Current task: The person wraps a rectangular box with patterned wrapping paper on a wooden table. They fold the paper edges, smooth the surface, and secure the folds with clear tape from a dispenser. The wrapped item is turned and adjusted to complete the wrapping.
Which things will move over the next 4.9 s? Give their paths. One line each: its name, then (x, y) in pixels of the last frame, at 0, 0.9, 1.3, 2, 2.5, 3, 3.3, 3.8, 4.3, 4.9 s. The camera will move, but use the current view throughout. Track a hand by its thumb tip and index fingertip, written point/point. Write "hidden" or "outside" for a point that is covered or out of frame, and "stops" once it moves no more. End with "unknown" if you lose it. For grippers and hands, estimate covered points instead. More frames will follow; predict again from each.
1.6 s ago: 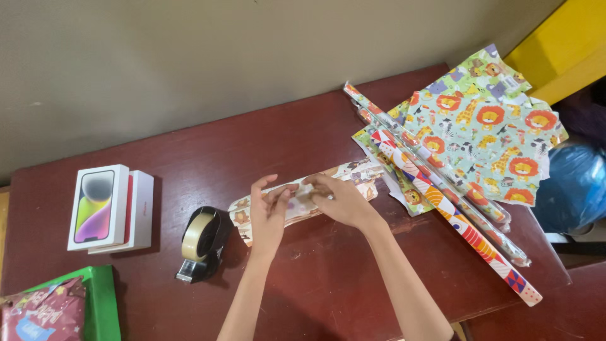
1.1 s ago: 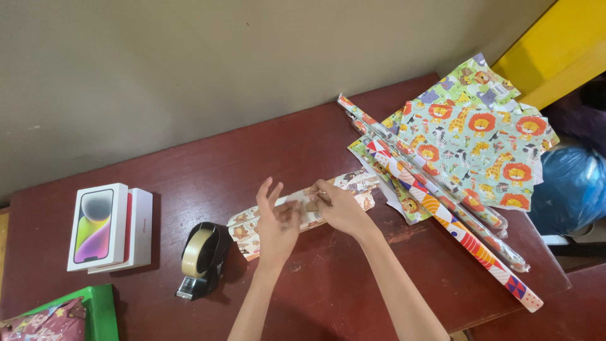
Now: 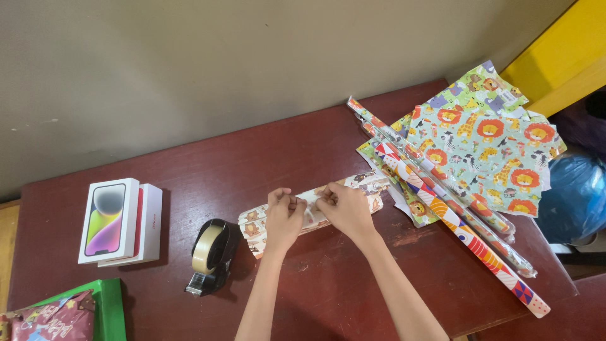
left hand: (301, 201)/(300, 204) (301, 202)/(295, 204) (297, 204)/(287, 203) (301, 206)/(294, 203) (299, 208)/(291, 194) (298, 211)/(293, 200) (298, 214)/(290, 205) stops
right hand: (320, 200)/(326, 199) (317, 207)/(320, 202) (336, 201)/(330, 185) (330, 232)/(319, 196) (334, 239)/(323, 204) (336, 239)/(322, 205) (337, 238)/(321, 205) (387, 201)/(388, 189) (385, 196)/(378, 200) (384, 205)/(377, 209)

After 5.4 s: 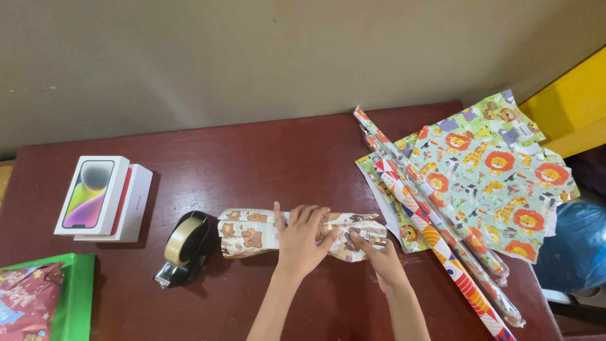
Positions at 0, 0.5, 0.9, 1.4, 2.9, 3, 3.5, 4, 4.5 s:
left hand: (338, 232)/(326, 211) (339, 231)/(326, 212) (336, 230)/(321, 206) (345, 239)/(337, 240) (333, 232)/(332, 229) (331, 232)/(333, 225) (328, 223)/(323, 202) stops
right hand: (354, 237)/(356, 229) (354, 235)/(354, 230) (354, 236)/(353, 229) (357, 236)/(354, 231) (389, 228)/(395, 222) (357, 243)/(359, 231) (350, 243)/(349, 235) (349, 247)/(348, 238) (346, 255)/(346, 249)

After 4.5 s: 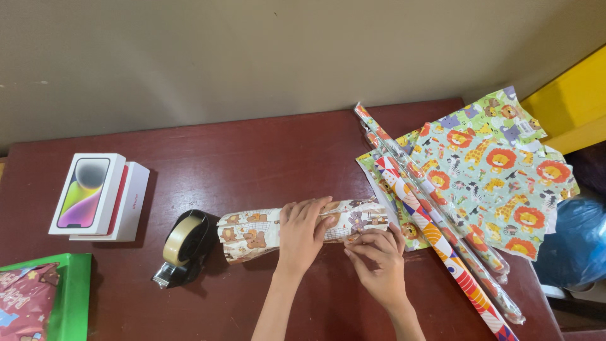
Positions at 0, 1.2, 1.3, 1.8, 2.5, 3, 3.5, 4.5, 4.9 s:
box wrapped in bear-patterned paper: (302, 226) (301, 227) (302, 227) (301, 226) (303, 227) (306, 228) (302, 226) (298, 242) (297, 241)
crumpled scrap of clear tape: hidden (347, 269) (356, 267) (365, 265) (370, 262) stops
left hand: (332, 217)/(327, 198) (332, 216)/(330, 202) (332, 216)/(330, 203) (329, 216)/(332, 204) (328, 224)/(337, 210) (330, 223)/(336, 212) (356, 229)/(357, 211) (355, 230)/(342, 198) (354, 228)/(341, 195)
right hand: (348, 252)/(348, 246) (353, 278)/(354, 274) (362, 267)/(363, 262) (369, 262)/(379, 241) (364, 210)/(367, 199) (386, 210)/(378, 202) (373, 205)/(367, 209) (367, 189)/(366, 199) (361, 187)/(362, 184)

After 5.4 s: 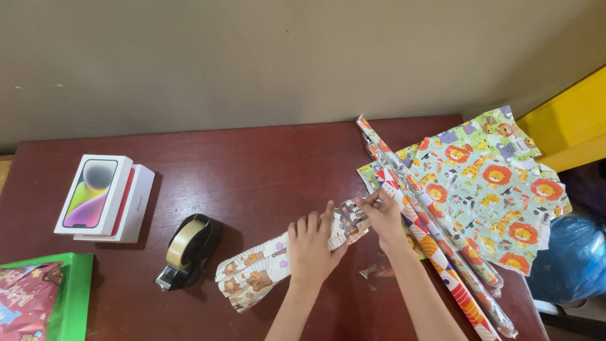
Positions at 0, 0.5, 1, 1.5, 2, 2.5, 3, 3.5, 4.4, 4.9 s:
box wrapped in bear-patterned paper: (294, 252) (295, 249) (287, 251) (297, 245) (296, 245) (301, 249) (299, 246) (299, 245) (283, 249) (282, 251)
left hand: (346, 241)/(328, 203) (332, 258)/(309, 212) (308, 271)/(274, 223) (237, 270)/(194, 259) (225, 259)/(231, 253) (224, 253)/(232, 250) (198, 253)/(224, 250) (206, 272)/(212, 266) (173, 267)/(173, 271) (164, 265)/(175, 270)
right hand: (357, 200)/(365, 204) (363, 201)/(373, 192) (348, 199)/(360, 178) (275, 230)/(280, 214) (261, 255)/(254, 230) (255, 254)/(241, 241) (258, 256)/(247, 250) (257, 253)/(248, 245) (242, 247)/(245, 232) (243, 249)/(246, 232)

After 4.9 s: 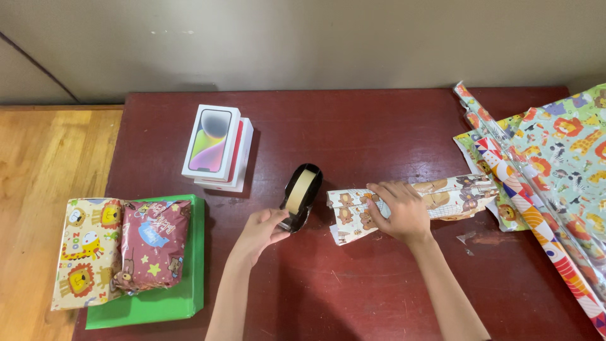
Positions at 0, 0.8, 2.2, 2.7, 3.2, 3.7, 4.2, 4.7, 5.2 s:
black tape dispenser: (300, 196) (280, 185) (279, 185) (280, 186) (279, 186) (280, 186) (280, 185) (280, 185) (285, 188)
left hand: (285, 210)/(289, 217) (277, 212)/(282, 216) (279, 203)/(281, 207) (281, 220)/(279, 229) (276, 211)/(276, 213) (277, 212)/(278, 216) (275, 222)/(278, 228) (276, 226)/(279, 231) (270, 227)/(274, 231)

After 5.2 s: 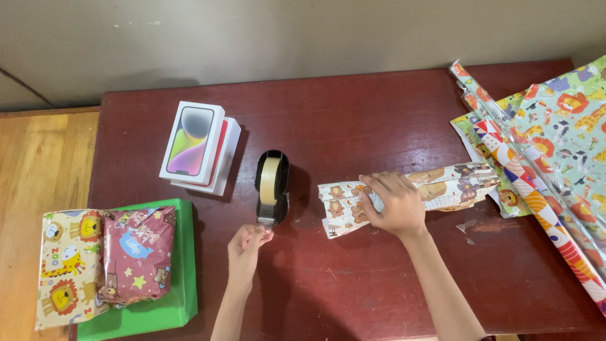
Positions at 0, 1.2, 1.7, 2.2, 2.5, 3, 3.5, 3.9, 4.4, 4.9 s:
strip of clear tape: hidden (264, 230) (267, 231) (265, 232) (266, 232) (274, 248) (337, 212) (363, 193) (364, 185) (377, 175)
left hand: (262, 226)/(266, 231) (266, 226)/(267, 230) (268, 232)/(271, 232) (264, 233)/(269, 231) (262, 233)/(270, 233) (273, 251)/(276, 247) (334, 216)/(341, 208) (359, 197)/(355, 180) (322, 197)/(313, 194) (339, 188)/(315, 174)
right hand: (364, 192)/(364, 176) (365, 190)/(367, 175) (365, 189)/(366, 174) (364, 189)/(366, 175) (364, 190)/(366, 176) (365, 190)/(367, 175) (380, 185)/(374, 173) (372, 201)/(368, 191) (374, 191)/(373, 190) (391, 177)/(389, 174)

